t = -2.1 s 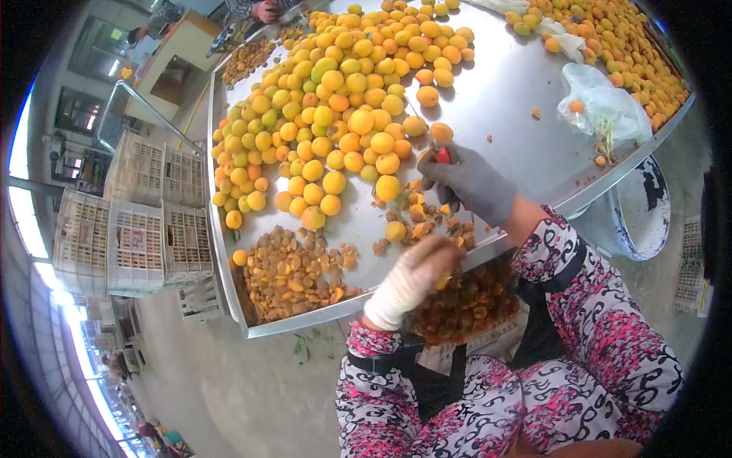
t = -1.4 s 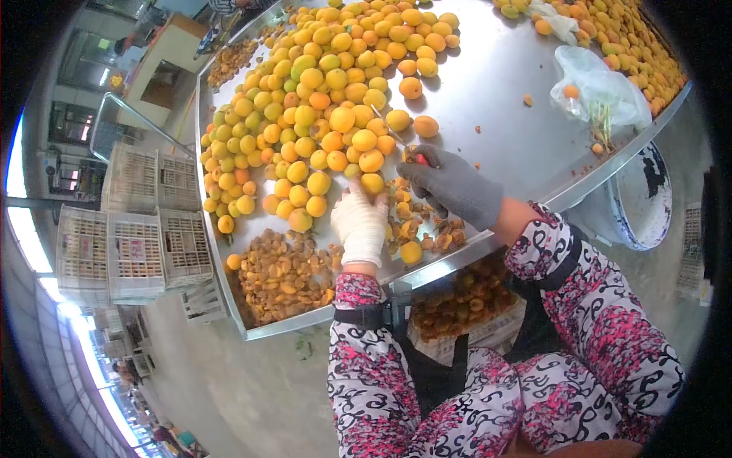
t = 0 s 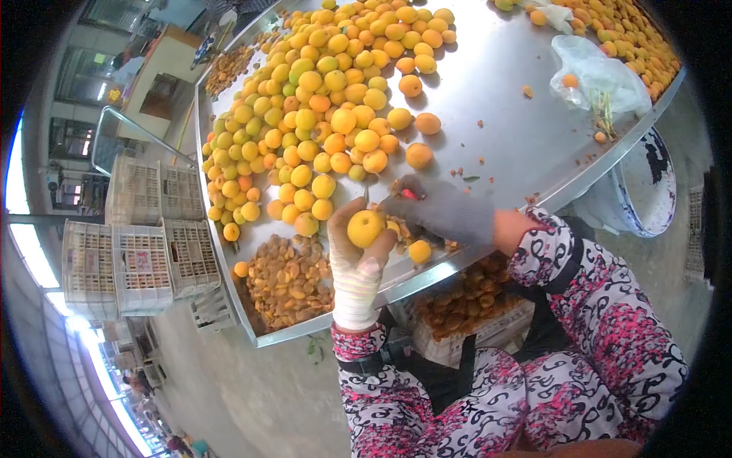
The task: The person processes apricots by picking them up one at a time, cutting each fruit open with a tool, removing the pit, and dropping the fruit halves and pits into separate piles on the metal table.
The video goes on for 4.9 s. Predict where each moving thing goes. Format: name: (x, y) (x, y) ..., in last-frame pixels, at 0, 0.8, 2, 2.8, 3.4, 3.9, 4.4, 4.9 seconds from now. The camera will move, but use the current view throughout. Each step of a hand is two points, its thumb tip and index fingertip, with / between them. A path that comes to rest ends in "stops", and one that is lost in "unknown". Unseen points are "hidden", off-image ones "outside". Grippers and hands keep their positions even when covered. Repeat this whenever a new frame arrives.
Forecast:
red-handled curved pitting knife: (405, 194) (388, 207) (386, 192) (388, 227) (389, 212) (389, 214) (388, 222) (388, 221)
large yellow apricot: (366, 229) (374, 237) (340, 228) (349, 217) (353, 209) (349, 205) (360, 211) (363, 210)
left hand: (388, 234)/(358, 204) (384, 251)/(375, 214) (346, 238)/(332, 205) (336, 228)/(352, 193) (351, 217)/(352, 192) (335, 213)/(356, 193) (338, 213)/(359, 200) (342, 208)/(364, 201)
right hand: (387, 207)/(395, 214) (392, 228)/(402, 226) (392, 210)/(399, 199) (381, 245)/(394, 236) (378, 224)/(385, 220) (381, 228)/(388, 219) (379, 233)/(388, 220) (376, 238)/(378, 225)

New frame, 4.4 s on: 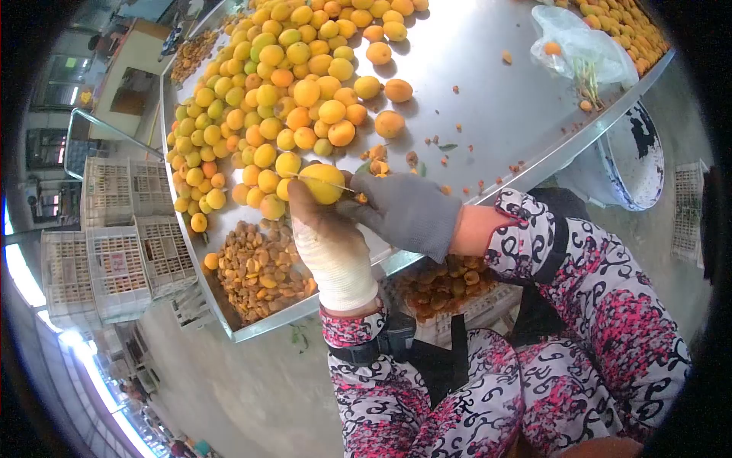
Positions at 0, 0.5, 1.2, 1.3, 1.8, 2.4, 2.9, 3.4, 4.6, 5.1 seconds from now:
red-handled curved pitting knife: (355, 195) (354, 194) (370, 143) (382, 150) (435, 144) (435, 144) (435, 144) (435, 144) (412, 66) (410, 78)
large yellow apricot: (321, 184) (326, 184) (329, 192) (338, 196) (362, 189) (344, 194) (331, 198) (305, 213) (387, 199) (388, 198)
left hand: (296, 188)/(321, 173) (303, 184)/(329, 175) (324, 196)/(313, 178) (343, 195)/(333, 177) (378, 186)/(337, 166) (340, 177)/(338, 164) (316, 199)/(336, 168) (271, 209)/(313, 186) (348, 180)/(389, 172) (354, 176)/(388, 176)
right hand: (345, 208)/(356, 194) (343, 215)/(345, 200) (362, 164)/(376, 155) (369, 165)/(392, 152) (361, 181)/(329, 154) (335, 149)/(344, 155) (364, 180)/(350, 156) (371, 226)/(380, 210) (355, 60)/(379, 98) (347, 79)/(368, 112)

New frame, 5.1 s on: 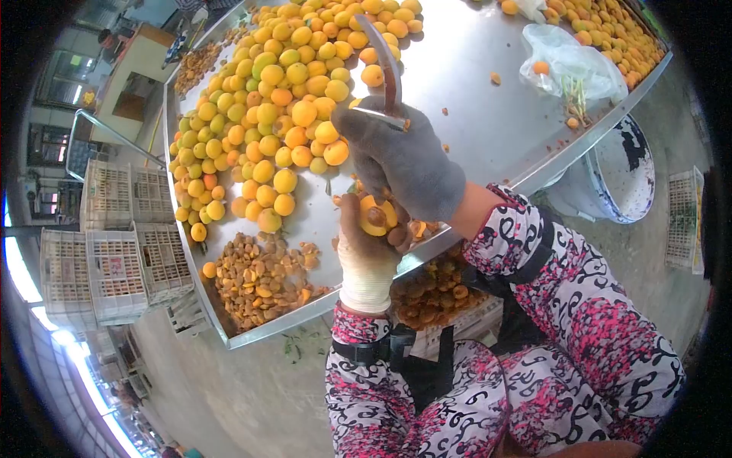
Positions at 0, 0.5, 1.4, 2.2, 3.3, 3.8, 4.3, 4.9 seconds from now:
red-handled curved pitting knife: (392, 112) (402, 103) (399, 105) (402, 104) (359, 156) (365, 128) (303, 294) (346, 210)
large yellow apricot: (376, 215) (377, 223) (381, 215) (377, 217) (380, 232) (376, 238) (374, 210) (364, 234)
left hand: (346, 195)/(377, 195) (348, 204)/(379, 197) (369, 212)/(380, 190) (368, 214)/(384, 197) (365, 209)/(374, 197) (369, 219)/(384, 209) (383, 208)/(366, 200) (359, 211)/(339, 187)
right hand: (338, 114)/(357, 141) (390, 73)/(389, 115) (363, 103)/(359, 116) (369, 90)/(390, 144) (322, 189)/(319, 189) (329, 131)/(362, 175) (314, 276)/(312, 263) (348, 234)/(348, 212)

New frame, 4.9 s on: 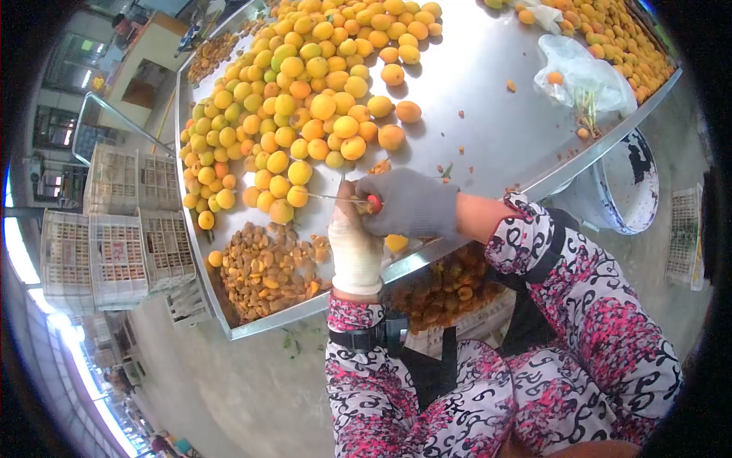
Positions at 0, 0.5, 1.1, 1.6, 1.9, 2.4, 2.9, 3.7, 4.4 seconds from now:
red-handled curved pitting knife: (364, 203) (392, 157) (387, 150) (390, 174) (383, 176) (373, 155) (368, 172) (364, 187) (377, 155)
large yellow apricot: (381, 228) (371, 252) hidden hidden hidden hidden hidden hidden hidden
small yellow apricot: (396, 242) (396, 242) (392, 228) (357, 196) (354, 209) (331, 207) (356, 208) (358, 220) (324, 204)
left hand: (376, 205)/(357, 181) (365, 232)/(383, 227) (398, 229)/(382, 214) (362, 215)/(341, 174) (367, 225)/(346, 184) (343, 215)/(321, 182) (358, 220)/(347, 184) (365, 226)/(363, 202) (328, 213)/(319, 183)
right hand: (365, 226)/(365, 206) (375, 181)/(382, 161) (369, 175)/(381, 165) (367, 177)/(364, 198) (360, 183)/(361, 206) (367, 179)/(370, 185) (371, 191)/(355, 185) (363, 202)/(369, 202) (378, 173)/(387, 166)

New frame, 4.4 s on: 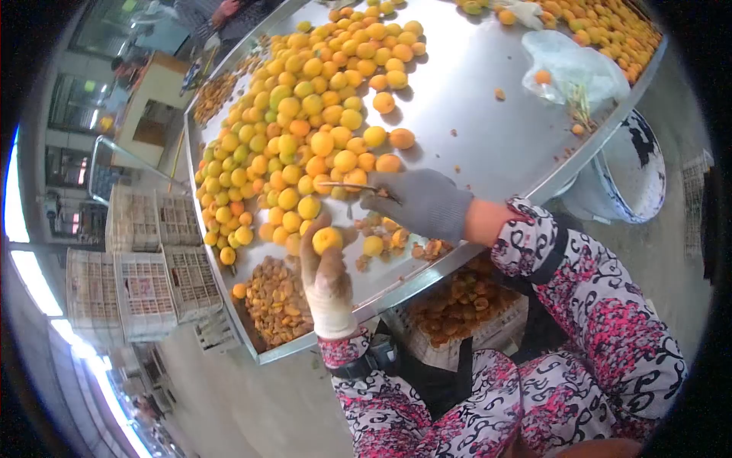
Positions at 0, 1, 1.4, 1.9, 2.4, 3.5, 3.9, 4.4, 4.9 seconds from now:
red-handled curved pitting knife: (372, 189) (358, 218) (359, 224) (360, 205) (364, 235) (354, 234) (349, 230) (373, 194) (378, 188)
small yellow apricot: (327, 240) (353, 248) (357, 253) (321, 243) (326, 240) (325, 234) (329, 234) (335, 234) (352, 238)
left hand: (331, 249)/(322, 221) (359, 255)/(359, 229) (361, 253)/(369, 238) (323, 252)/(319, 222) (329, 250)/(324, 218) (310, 232)/(329, 212) (318, 234)/(330, 215) (329, 249)/(331, 214) (349, 240)/(355, 216)
right hand: (373, 207)/(383, 198) (358, 233)/(372, 233) (355, 238)/(375, 239) (356, 220)/(375, 214) (356, 251)/(370, 239) (350, 251)/(358, 242) (364, 260)/(343, 250) (352, 221)/(369, 214) (360, 215)/(373, 202)

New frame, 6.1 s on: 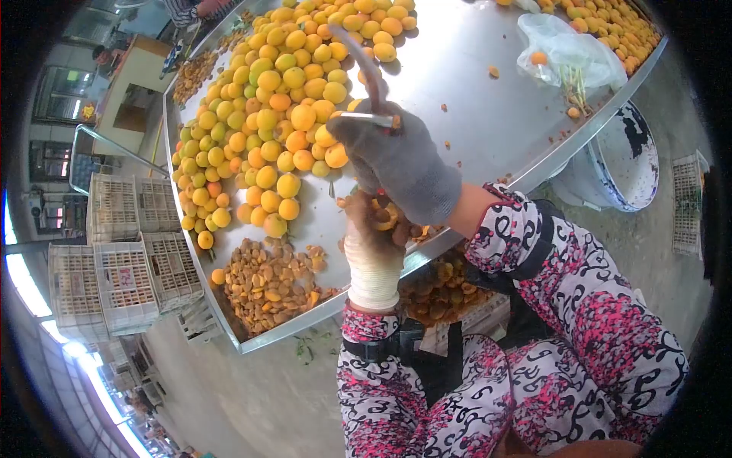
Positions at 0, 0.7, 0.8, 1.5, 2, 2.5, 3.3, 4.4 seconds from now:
red-handled curved pitting knife: (377, 112) (342, 162) (373, 113) (394, 85) (360, 173) (363, 140) (357, 160) (360, 195)
small yellow apricot: (384, 214) (384, 213) (384, 213) (362, 211) (322, 214) (415, 261) hidden hidden
orange apricot: (372, 139) (372, 139) (372, 139) (372, 139) (372, 139) hidden hidden (337, 204)
left hand: (400, 218)/(378, 181) (358, 194)/(377, 176) (356, 196)/(376, 181) (364, 200)/(366, 183) (337, 218)/(323, 192) (409, 263)/(410, 232) (340, 221)/(343, 207) (353, 211)/(313, 186)
right hand: (327, 133)/(340, 145) (313, 171)/(322, 171) (333, 124)/(340, 143) (365, 84)/(372, 116) (351, 191)/(363, 176) (374, 149)/(377, 134) (367, 173)/(358, 151) (343, 190)/(345, 213)

